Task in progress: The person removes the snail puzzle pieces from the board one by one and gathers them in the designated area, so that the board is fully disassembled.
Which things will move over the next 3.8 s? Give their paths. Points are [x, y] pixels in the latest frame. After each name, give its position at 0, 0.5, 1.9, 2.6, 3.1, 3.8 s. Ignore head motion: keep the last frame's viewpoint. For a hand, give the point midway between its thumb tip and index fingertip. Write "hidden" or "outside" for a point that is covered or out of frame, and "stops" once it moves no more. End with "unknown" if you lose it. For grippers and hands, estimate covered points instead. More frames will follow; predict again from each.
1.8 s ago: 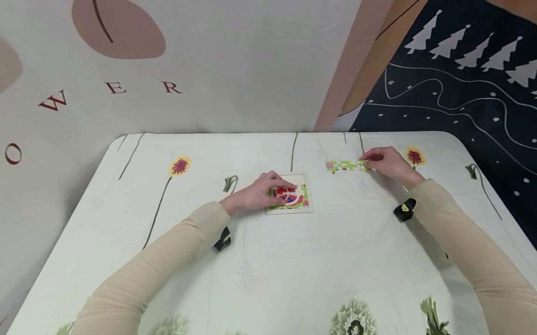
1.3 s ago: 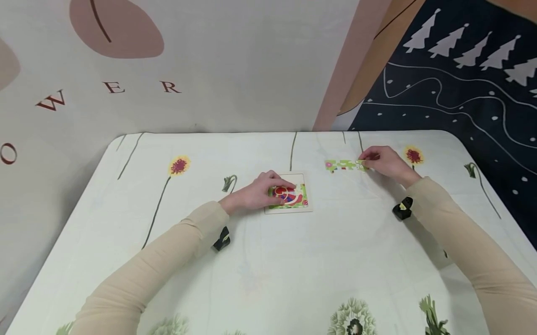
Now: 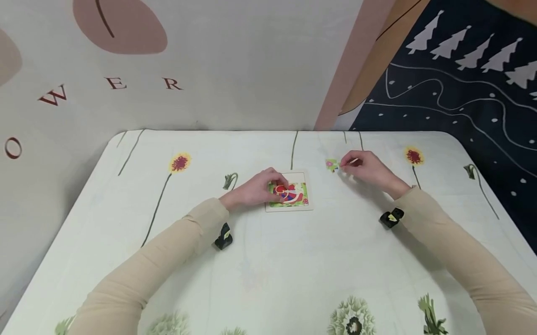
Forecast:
white and green edge puzzle piece with red tab: [302, 190] [302, 190] [300, 188] [301, 188] [305, 188] [318, 184]
right hand: [335, 167] [311, 182] [296, 185] [298, 183] [303, 182] [316, 177]

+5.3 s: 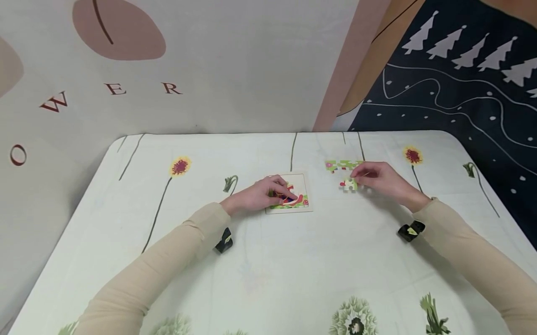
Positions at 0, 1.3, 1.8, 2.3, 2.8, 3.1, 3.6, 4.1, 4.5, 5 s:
white and green edge puzzle piece with red tab: [349, 184] [368, 178] stops
right hand: [346, 178] [365, 172] [361, 171] [362, 171] [361, 169] [355, 170] [341, 173] [319, 178] [303, 181] [293, 184]

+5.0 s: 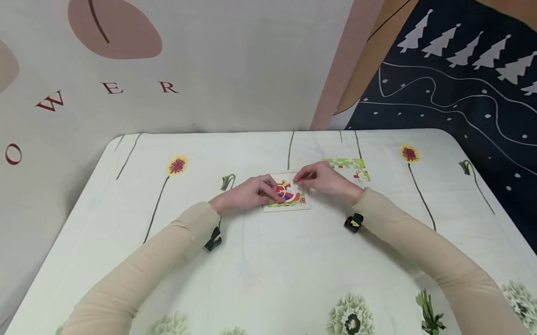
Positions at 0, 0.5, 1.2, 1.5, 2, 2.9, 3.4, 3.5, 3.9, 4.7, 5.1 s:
multicolored snail shell center puzzle piece: [285, 189] [285, 189] [286, 189] [285, 188] [287, 187] [301, 185] [310, 185] [312, 184] [321, 183] [337, 179] [343, 176]
right hand: [290, 182] [284, 185] [283, 184] [283, 184] [285, 183] [300, 180] [309, 180] [312, 180] [319, 178] [336, 173] [341, 171]

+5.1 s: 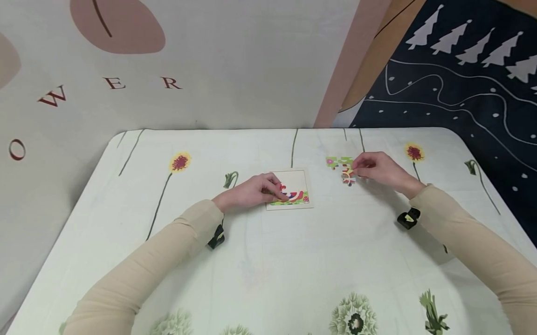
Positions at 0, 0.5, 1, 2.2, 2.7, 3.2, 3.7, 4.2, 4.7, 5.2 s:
right hand: [346, 170] [349, 168] [348, 169] [342, 170] [328, 172] [310, 177] [294, 181] [283, 185] [277, 187] [276, 186]

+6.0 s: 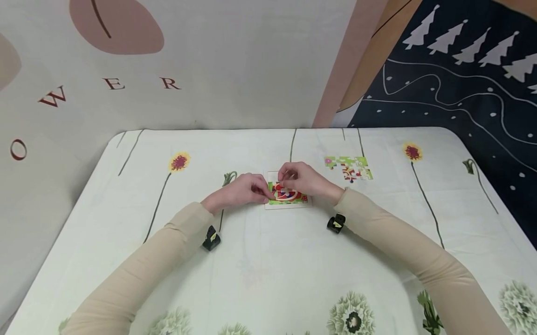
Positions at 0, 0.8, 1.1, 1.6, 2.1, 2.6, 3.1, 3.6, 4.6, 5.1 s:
green edge puzzle piece with red patch: [277, 186] [287, 183] [292, 183] [303, 181] [317, 179] [327, 176] [332, 175] stops
left hand: [263, 201] [263, 201] [263, 201] [263, 201] [263, 201] [263, 201] [263, 201] [263, 201] [266, 199] [273, 195]
right hand: [273, 183] [284, 178] [289, 177] [301, 175] [315, 174] [324, 172] [329, 170] [329, 169] [332, 172] [321, 177]

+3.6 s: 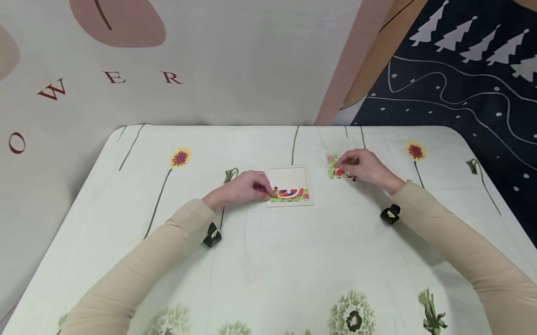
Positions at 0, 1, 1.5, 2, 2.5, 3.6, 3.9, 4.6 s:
left hand: [264, 198] [267, 197] [275, 193] stops
right hand: [331, 167] [334, 170] [323, 176] [308, 181] [299, 186] [299, 187] [299, 186] [308, 185]

